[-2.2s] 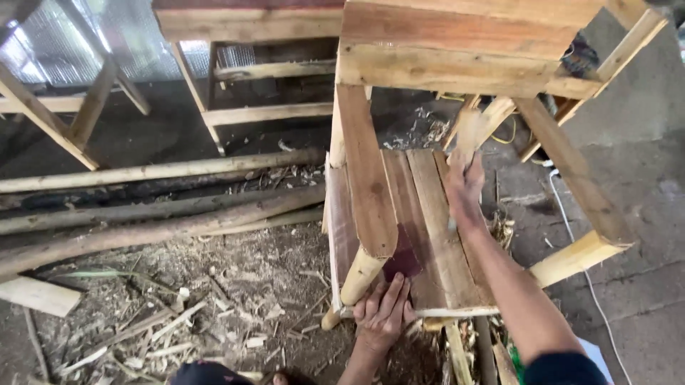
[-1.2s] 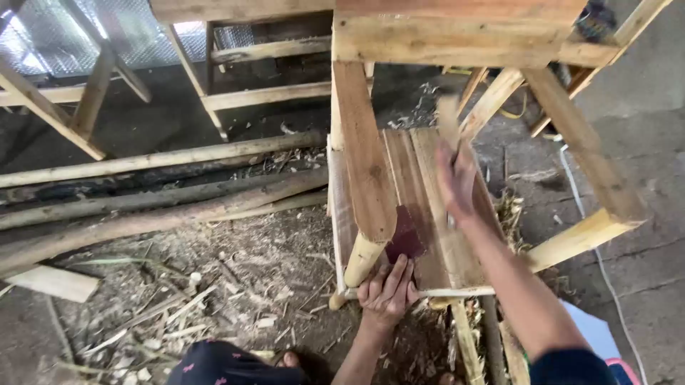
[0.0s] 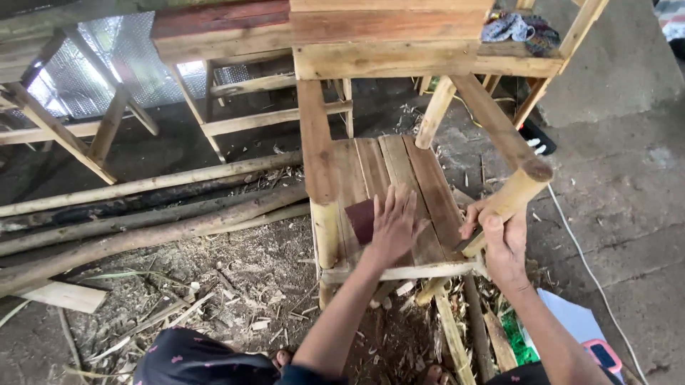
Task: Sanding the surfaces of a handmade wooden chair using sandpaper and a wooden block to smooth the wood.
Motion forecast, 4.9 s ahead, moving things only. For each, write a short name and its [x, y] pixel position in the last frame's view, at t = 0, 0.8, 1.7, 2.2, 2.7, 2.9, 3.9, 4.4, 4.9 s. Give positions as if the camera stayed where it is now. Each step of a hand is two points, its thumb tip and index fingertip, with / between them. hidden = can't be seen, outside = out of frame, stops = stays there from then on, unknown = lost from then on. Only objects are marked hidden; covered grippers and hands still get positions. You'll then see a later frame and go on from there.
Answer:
wooden-handled blade tool: [475, 237] [472, 249] [262, 146] [291, 127] [296, 132] [297, 135] [298, 138] [292, 139] [291, 140]
maroon sandpaper piece: [363, 219] [363, 219] [368, 205] [392, 210] [420, 217] [431, 219] [432, 257] [432, 203] [439, 204]
left hand: [428, 225]/[416, 198] [459, 308]/[456, 254] [301, 149]/[284, 153] [332, 134]/[312, 137] [335, 138]/[320, 135] [337, 138]/[322, 136] [326, 140]/[317, 131] [319, 142]/[310, 132] [318, 142]/[312, 134]
right hand: [497, 215]/[472, 216] [484, 237]/[473, 216] [375, 215]/[369, 197] [445, 210]/[428, 198] [444, 220]/[435, 211] [445, 221]/[421, 184] [460, 266]/[431, 244] [438, 228]/[422, 203] [443, 224]/[427, 201]

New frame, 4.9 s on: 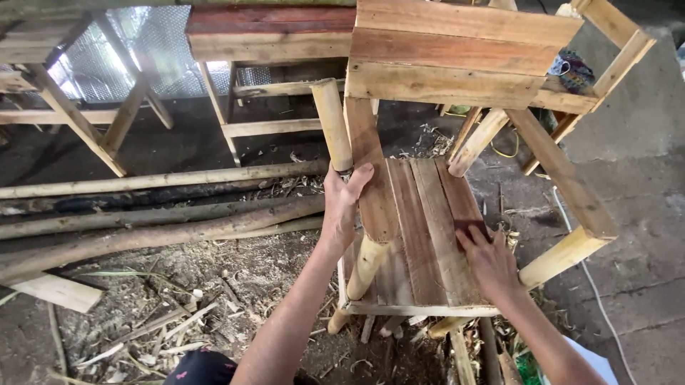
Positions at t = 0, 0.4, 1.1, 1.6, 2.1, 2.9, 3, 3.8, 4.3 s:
maroon sandpaper piece: [470, 233] [460, 248] [444, 220] [437, 224] [437, 215] [433, 190] [435, 170] [457, 210] [467, 258]
right hand: [474, 255]/[458, 229] [468, 261]/[454, 233] [453, 241]/[433, 220] [447, 246]/[425, 222] [436, 224]/[424, 211] [436, 216]/[427, 189] [435, 193]/[426, 173] [459, 228]/[452, 201] [481, 277]/[464, 251]

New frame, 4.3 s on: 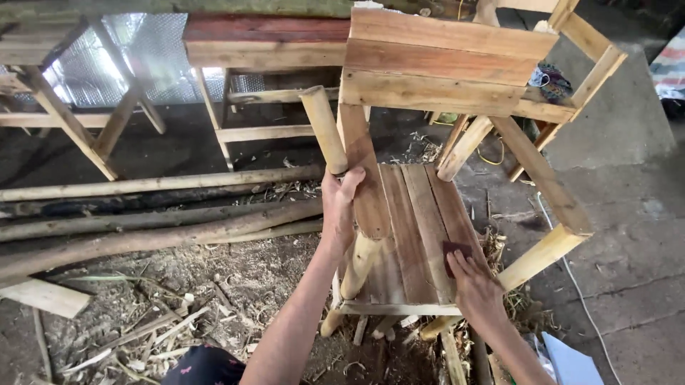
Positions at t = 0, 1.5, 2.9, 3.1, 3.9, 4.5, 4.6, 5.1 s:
maroon sandpaper piece: [457, 257] [434, 241] [427, 226] [425, 213] [451, 250] [441, 263] [439, 264] [420, 263]
right hand: [471, 275]/[454, 250] [448, 256]/[425, 237] [433, 238]/[420, 222] [424, 228]/[414, 209] [470, 267]/[444, 244] [466, 276]/[440, 250] [465, 276]/[438, 251] [452, 285]/[414, 242]

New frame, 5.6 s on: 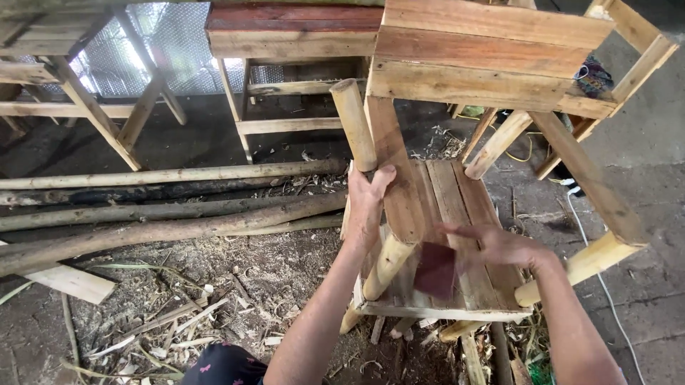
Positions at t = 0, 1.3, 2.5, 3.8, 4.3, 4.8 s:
maroon sandpaper piece: [436, 268] [436, 268] [483, 274] [488, 265] [489, 261] [494, 257]
right hand: [448, 260]/[441, 222] [486, 223]/[482, 211] [497, 284]/[472, 258] [497, 274]/[482, 252] [493, 272]/[482, 254] [491, 260]/[482, 245]

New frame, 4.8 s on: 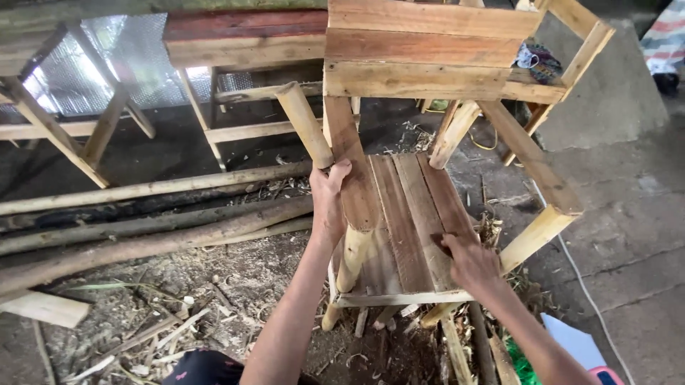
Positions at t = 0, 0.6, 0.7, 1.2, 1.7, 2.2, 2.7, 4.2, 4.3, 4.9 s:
maroon sandpaper piece: [441, 242] [434, 235] [424, 239] [423, 237] [426, 226] [431, 227] [437, 218] [390, 213] stops
right hand: [450, 247]/[441, 234] [451, 253]/[440, 240] [433, 254]/[425, 237] [437, 249]/[425, 233] [434, 240]/[422, 226] [439, 240]/[426, 220] [442, 237]/[434, 215] [430, 210]/[414, 174] [442, 208]/[428, 186] [427, 198]/[432, 203]

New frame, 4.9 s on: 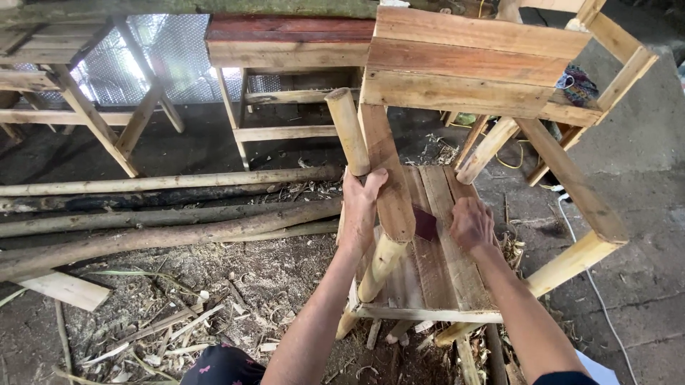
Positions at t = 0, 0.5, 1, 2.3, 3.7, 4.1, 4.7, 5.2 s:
wooden-handled blade tool: [359, 165] [361, 171] [331, 199] [465, 264] [461, 270] stops
left hand: [386, 176]/[378, 163] [390, 178]/[382, 166] [337, 195]/[355, 198] [491, 278]/[463, 241] [472, 252]/[452, 226] [467, 244]/[451, 223] [464, 248]/[449, 226] [461, 251]/[449, 225]
right hand: [456, 208]/[460, 213] [456, 202]/[456, 205] [445, 201]/[449, 202] [453, 214]/[461, 225] [448, 210]/[460, 212] [450, 207]/[453, 212] [467, 191]/[477, 186] [456, 204]/[455, 203]

